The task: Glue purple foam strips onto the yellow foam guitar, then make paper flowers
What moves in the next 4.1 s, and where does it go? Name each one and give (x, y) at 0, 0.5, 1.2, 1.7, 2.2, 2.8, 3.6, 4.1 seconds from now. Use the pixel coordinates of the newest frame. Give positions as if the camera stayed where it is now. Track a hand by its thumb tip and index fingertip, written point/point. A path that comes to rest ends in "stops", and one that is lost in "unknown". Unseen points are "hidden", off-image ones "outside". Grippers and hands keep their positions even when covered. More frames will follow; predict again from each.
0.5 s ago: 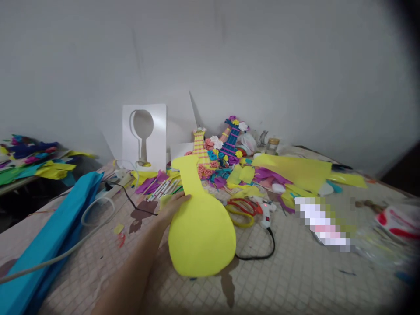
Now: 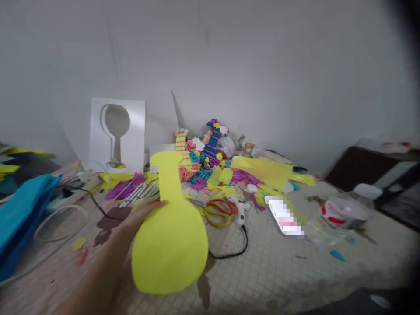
yellow foam guitar: (171, 231) (170, 234) (155, 219) (140, 219) (136, 219) (142, 221) (143, 220) (166, 224)
red and yellow scissors: (215, 211) (210, 211) (195, 187) stops
curved yellow scrap: hidden hidden (180, 192) (168, 191) (168, 191) (173, 194) (186, 201) (236, 169)
left hand: (169, 205)/(173, 197) (173, 205)/(176, 200) (154, 197)/(159, 188) (137, 195)/(144, 189) (134, 196)/(143, 189) (142, 197)/(153, 185) (145, 198)/(155, 185) (166, 199)/(170, 192)

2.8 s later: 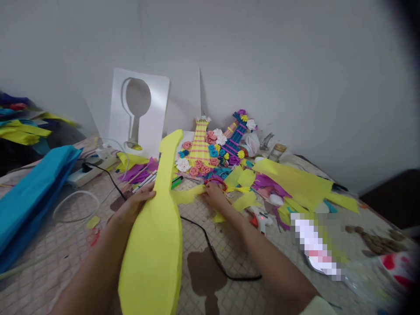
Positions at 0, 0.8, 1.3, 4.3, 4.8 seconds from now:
yellow foam guitar: (156, 233) (157, 236) (180, 235) (198, 252) (198, 252)
curved yellow scrap: (190, 194) (205, 208) (266, 178) (264, 205) (264, 205)
left hand: (157, 196)/(170, 182) (160, 198)/(172, 183) (182, 199)/(186, 190) unknown
right hand: (201, 197)/(203, 193) (229, 221)/(227, 214) (266, 165)/(278, 152) (226, 214)/(220, 217) (226, 216)/(221, 216)

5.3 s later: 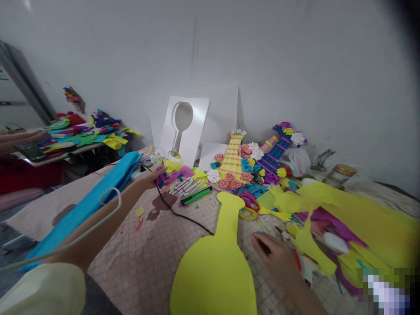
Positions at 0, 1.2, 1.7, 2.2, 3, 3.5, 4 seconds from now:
bunch of purple foam strips: (161, 175) (160, 174) (165, 178) (170, 183) (171, 178) (175, 184) (211, 216)
right hand: (254, 240)/(249, 239) (253, 241)/(249, 240) (254, 241)/(250, 241) (253, 242)/(249, 240) (252, 242)/(247, 240) (249, 239)/(243, 241) (239, 239)/(231, 234)

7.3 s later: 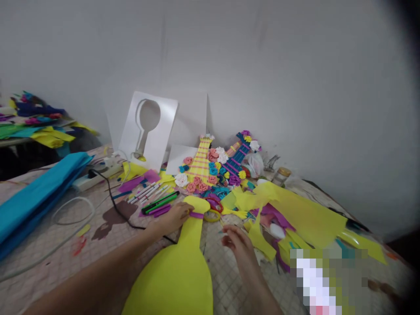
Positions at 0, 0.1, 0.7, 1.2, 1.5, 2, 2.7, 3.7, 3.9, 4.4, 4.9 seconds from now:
white hot glue gun: hidden hidden hidden hidden hidden (255, 264) (298, 273) (242, 226) (241, 225) (237, 222) (238, 223)
single purple foam strip: (196, 215) (197, 215) (195, 215) (198, 214) (211, 234) (203, 237) (195, 220) (194, 221) (192, 227) (193, 232) (191, 222)
left hand: (188, 215)/(194, 212) (188, 214)/(194, 212) (188, 216)/(194, 212) (194, 211)/(194, 218) (209, 231)/(212, 231) (204, 240)/(206, 238) (197, 224)/(196, 220) (191, 222)/(194, 219) (194, 230)/(196, 225) (194, 233)/(196, 228) (190, 218)/(195, 217)
right hand: (228, 229)/(226, 229) (229, 229)/(227, 229) (230, 229)/(228, 228) (232, 227)/(229, 227) (221, 232)/(218, 228) (251, 251)/(256, 267) (304, 285)/(286, 276) (237, 237)/(234, 238) (240, 241)/(237, 243) (242, 239)/(238, 239) unknown

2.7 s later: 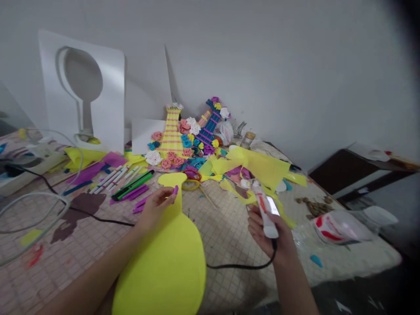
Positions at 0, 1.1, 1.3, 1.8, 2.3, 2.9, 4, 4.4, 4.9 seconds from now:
white hot glue gun: (262, 207) (226, 188) (227, 188) (226, 187) (227, 187) (228, 188) (221, 203) (219, 205) (218, 207)
single purple foam strip: (175, 192) (173, 193) (173, 199) (174, 203) (171, 195) (177, 201) (178, 200) (178, 200) (180, 203)
left hand: (177, 195)/(176, 193) (171, 194)/(174, 191) (175, 201)/(177, 196) (176, 204)/(177, 199) (169, 192)/(174, 189) (181, 205)/(176, 199) (175, 198)/(180, 196) (175, 199)/(179, 195) (178, 202)/(180, 196)
right hand: (265, 214)/(253, 212) (215, 196)/(213, 198) (218, 198)/(215, 201) (220, 196)/(216, 197) unknown

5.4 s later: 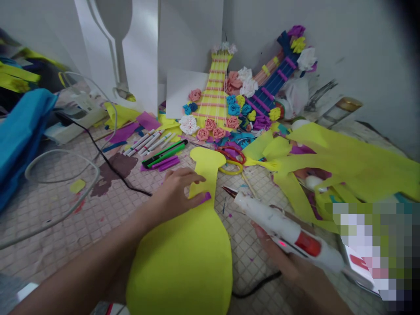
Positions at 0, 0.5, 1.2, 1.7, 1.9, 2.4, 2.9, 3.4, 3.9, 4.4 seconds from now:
white hot glue gun: (273, 233) (259, 250) (249, 251) (244, 252) (242, 253) (242, 253) (241, 254) (241, 254) (243, 253) (249, 251)
left hand: (206, 194)/(209, 186) (202, 202)/(208, 202) (199, 208)/(204, 210) (201, 211)/(201, 215) (201, 211)/(200, 215) (202, 214)/(202, 219) (202, 214)/(199, 220) (203, 216)/(200, 222) (199, 213)/(197, 219) (196, 207)/(198, 211)

